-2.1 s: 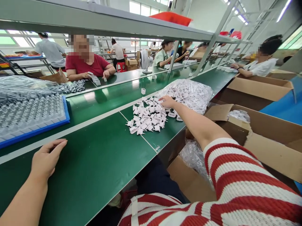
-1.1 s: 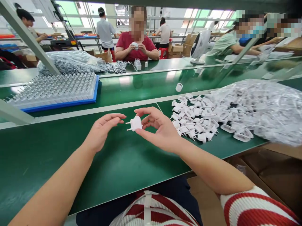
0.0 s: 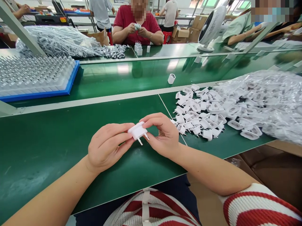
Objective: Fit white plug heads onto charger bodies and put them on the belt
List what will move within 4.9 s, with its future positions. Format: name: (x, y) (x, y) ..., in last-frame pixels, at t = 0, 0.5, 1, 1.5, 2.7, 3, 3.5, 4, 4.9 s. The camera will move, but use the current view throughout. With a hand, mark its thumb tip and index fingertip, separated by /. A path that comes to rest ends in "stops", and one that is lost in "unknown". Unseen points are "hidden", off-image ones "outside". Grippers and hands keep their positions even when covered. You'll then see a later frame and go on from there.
white two-pin plug head: (138, 131) (136, 127) (135, 131) (134, 132) (143, 113) (141, 119) (139, 121) (130, 131) (131, 133)
white charger body: (171, 78) (171, 78) (171, 78) (171, 78) (136, 87) (128, 118) (131, 133) stops
left hand: (133, 137)/(135, 139) (132, 133)/(132, 126) (132, 133)/(129, 125) (130, 126)/(129, 135) (138, 84)/(135, 80) (135, 120)/(131, 108) (136, 138)/(135, 131) (136, 139)/(135, 135) (136, 139)/(135, 136)
right hand: (143, 129)/(144, 129) (138, 129)/(140, 129) (140, 132)/(140, 133) (137, 132)/(138, 134) (140, 117)/(141, 115) (143, 118)/(142, 116) (138, 122)/(138, 115) (132, 129)/(130, 127) (131, 131)/(130, 129)

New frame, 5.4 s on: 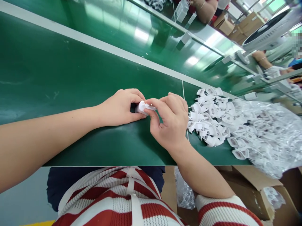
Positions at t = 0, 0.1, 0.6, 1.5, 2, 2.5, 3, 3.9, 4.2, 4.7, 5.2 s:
white two-pin plug head: (144, 107) (151, 102) (146, 105) (144, 98) (152, 121) (151, 128) (148, 96) (148, 100) (146, 101) (147, 101) (140, 107)
white charger body: (140, 110) (143, 109) (140, 109) (145, 100) (158, 104) (160, 108) (156, 106) (156, 112) (156, 113) (155, 115) (145, 120)
left hand: (148, 116)/(145, 113) (148, 115)/(146, 113) (146, 115)/(145, 112) (144, 104)/(150, 94) (145, 109)/(169, 95) (146, 113)/(160, 99) (155, 118)/(156, 89) (153, 108)/(151, 110) (149, 102)/(147, 112) (148, 108)/(147, 114) (160, 113)/(140, 114)
right hand: (151, 105)/(146, 102) (156, 104)/(151, 100) (150, 103)/(146, 102) (145, 108)/(151, 90) (161, 109)/(162, 98) (161, 113)/(168, 104) (155, 110)/(156, 98) (155, 114)/(157, 102) (154, 115)/(155, 104) (154, 115)/(156, 102) (148, 125)/(150, 109)

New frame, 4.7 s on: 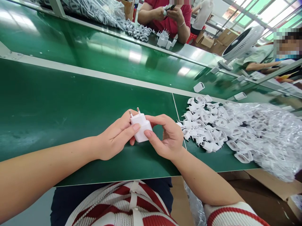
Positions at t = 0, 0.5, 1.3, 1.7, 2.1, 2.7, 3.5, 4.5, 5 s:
white two-pin plug head: (138, 119) (132, 125) (135, 125) (133, 126) (133, 124) (136, 126) (135, 129) (135, 120) (39, 90)
white charger body: (143, 131) (136, 136) (139, 137) (134, 141) (133, 138) (135, 139) (135, 141) (137, 131) (53, 94)
left hand: (139, 125)/(141, 129) (149, 128)/(134, 130) (143, 130)/(136, 133) (127, 115)/(138, 133) (130, 112)/(137, 131) (134, 115)/(136, 130) (132, 119)/(138, 132) (146, 125)/(140, 120) (68, 98)/(51, 96)
right hand: (146, 130)/(144, 120) (142, 139)/(140, 127) (143, 139)/(145, 125) (137, 145)/(139, 131) (133, 141)/(139, 130) (144, 130)/(139, 132) (145, 136)/(138, 135) (143, 122)/(137, 123) (173, 128)/(177, 119)

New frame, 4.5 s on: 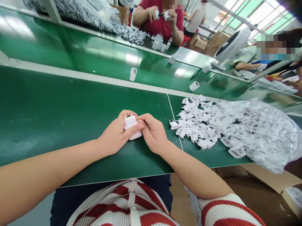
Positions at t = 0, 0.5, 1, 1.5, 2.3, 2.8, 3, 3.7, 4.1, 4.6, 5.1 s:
white two-pin plug head: (130, 121) (38, 95) (25, 95) stops
white charger body: (134, 131) (51, 98) (42, 103) stops
white two-pin plug head: hidden hidden (202, 111) (197, 105) (143, 123) (139, 126) (138, 125) (136, 125) (136, 125) (138, 96) (105, 52)
white charger body: (133, 74) (133, 74) (133, 74) (127, 76) (140, 127) (138, 129) (137, 129) (132, 129) (130, 129) (137, 103) (101, 62)
left hand: (141, 125)/(136, 120) (67, 102)/(50, 100) (112, 79)/(95, 64) (128, 80)/(124, 75) (145, 131)/(140, 125) (143, 130)/(140, 126) (144, 131)/(139, 127) (143, 130)/(139, 128) (143, 129)/(139, 129) (136, 105)/(131, 99) (116, 58)/(99, 55)
right hand: (139, 122)/(133, 123) (169, 127)/(173, 118) (164, 103)/(163, 101) (165, 102)/(162, 96) (147, 123)/(140, 120) (144, 122)/(134, 119) (144, 121)/(136, 119) (144, 121)/(137, 121) (144, 120)/(138, 123) (161, 109)/(166, 93) (171, 105)/(165, 103)

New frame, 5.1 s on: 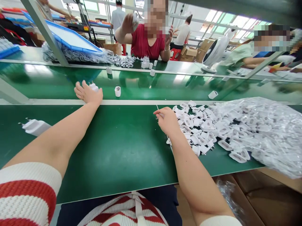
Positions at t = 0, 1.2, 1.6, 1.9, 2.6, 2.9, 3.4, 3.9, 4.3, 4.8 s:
white two-pin plug head: (93, 86) (74, 97) hidden hidden hidden hidden hidden hidden hidden hidden
white charger body: (94, 91) (77, 101) (77, 101) (77, 101) hidden hidden hidden hidden hidden hidden
white two-pin plug head: hidden (122, 134) (120, 134) (119, 133) (119, 134) (119, 133) (120, 105) (98, 85) stops
white charger body: (118, 92) (125, 136) (121, 136) (121, 135) (119, 136) (120, 135) (122, 110) (102, 89) stops
white two-pin plug head: hidden hidden hidden hidden hidden hidden hidden (176, 108) (155, 116) (157, 112)
white charger body: (213, 95) (213, 95) (213, 95) (213, 95) (213, 95) (213, 95) (213, 95) (213, 95) (213, 95) (163, 92)
left hand: (106, 86)/(94, 85) (135, 137)/(134, 133) (134, 137)/(133, 134) (134, 137)/(132, 134) (134, 136)/(132, 135) (134, 136)/(133, 134) (124, 112)/(120, 108) (106, 92)/(103, 98) (148, 96)/(144, 91) (160, 93)/(159, 92)
right hand: (158, 116)/(153, 115) (132, 130)/(130, 128) (133, 129)/(130, 129) (133, 128)/(130, 127) (133, 129)/(130, 130) (133, 128)/(129, 130) (157, 113)/(164, 105) (167, 121)/(166, 115) (154, 119)/(154, 113) (150, 114)/(154, 106)

